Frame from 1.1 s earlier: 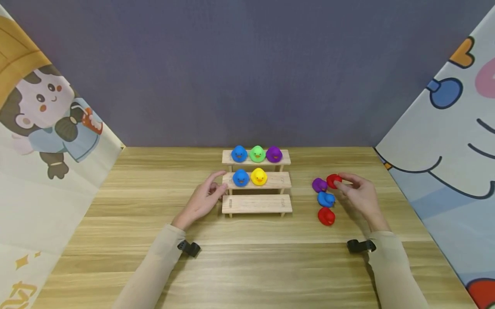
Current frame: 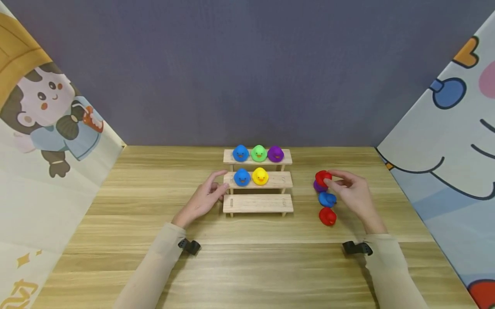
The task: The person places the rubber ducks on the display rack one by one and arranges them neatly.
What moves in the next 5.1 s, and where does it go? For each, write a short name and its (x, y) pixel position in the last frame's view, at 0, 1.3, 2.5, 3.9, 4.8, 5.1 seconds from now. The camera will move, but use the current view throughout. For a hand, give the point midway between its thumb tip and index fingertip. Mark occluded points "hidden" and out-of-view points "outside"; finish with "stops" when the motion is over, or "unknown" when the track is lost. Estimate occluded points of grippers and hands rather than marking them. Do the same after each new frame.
red rubber duck: (323, 179) (299, 177) (281, 176) (277, 177) stops
right hand: (330, 175) (305, 176) (285, 175) (279, 175) (292, 177) (298, 180)

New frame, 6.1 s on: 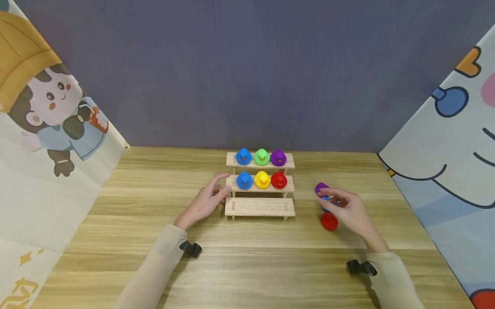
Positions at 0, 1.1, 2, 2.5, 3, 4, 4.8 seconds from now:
red rubber duck: (329, 221) (329, 222) (326, 220) (321, 216) (315, 210) (294, 206) (281, 205)
right hand: (323, 199) (334, 218) (332, 220) (328, 216) (322, 213) (301, 209) (286, 206)

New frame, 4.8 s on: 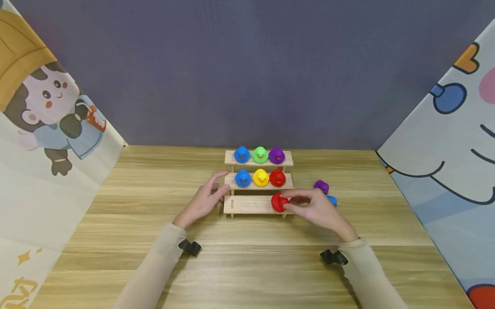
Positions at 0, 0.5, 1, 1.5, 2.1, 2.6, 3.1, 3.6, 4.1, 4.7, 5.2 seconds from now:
red rubber duck: (280, 203) (272, 204) (262, 204) (253, 203) (246, 204) stops
right hand: (285, 204) (276, 204) (266, 204) (256, 205) (247, 205) (244, 204) (243, 203) (247, 203) (261, 204) (279, 199) (297, 197)

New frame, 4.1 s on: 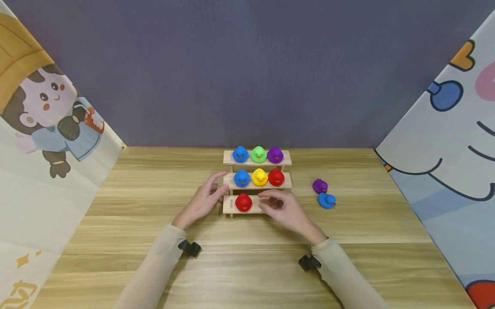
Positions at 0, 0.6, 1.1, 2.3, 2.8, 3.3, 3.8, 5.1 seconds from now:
right hand: (260, 203) (278, 199) (295, 196) (325, 193) (331, 194) (333, 196) (332, 199) (326, 198)

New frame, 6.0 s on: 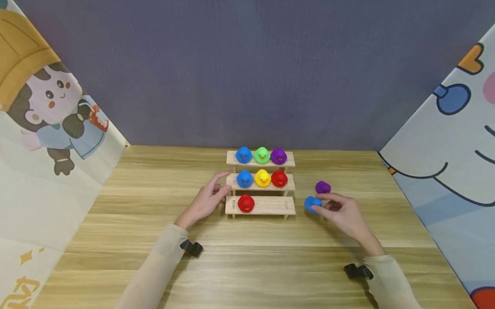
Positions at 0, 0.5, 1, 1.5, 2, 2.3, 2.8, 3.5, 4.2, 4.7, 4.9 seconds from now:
blue rubber duck: (313, 204) (306, 205) (295, 204) (285, 204) (277, 204) (271, 204) (267, 204) stops
right hand: (318, 204) (309, 206) (299, 207) (288, 206) (279, 206) (274, 207) (268, 206) (262, 205) (264, 205) (273, 205) (278, 203)

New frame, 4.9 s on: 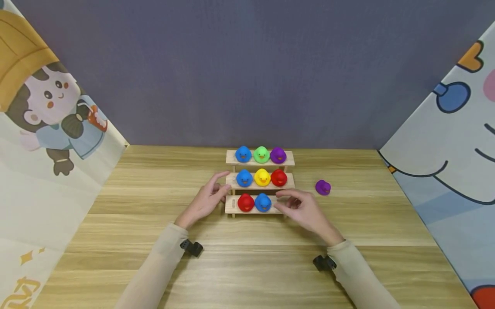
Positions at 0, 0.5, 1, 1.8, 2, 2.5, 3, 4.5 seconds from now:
right hand: (278, 202) (288, 200) (304, 192) (322, 184) (326, 184) (329, 184) (329, 188) (322, 190)

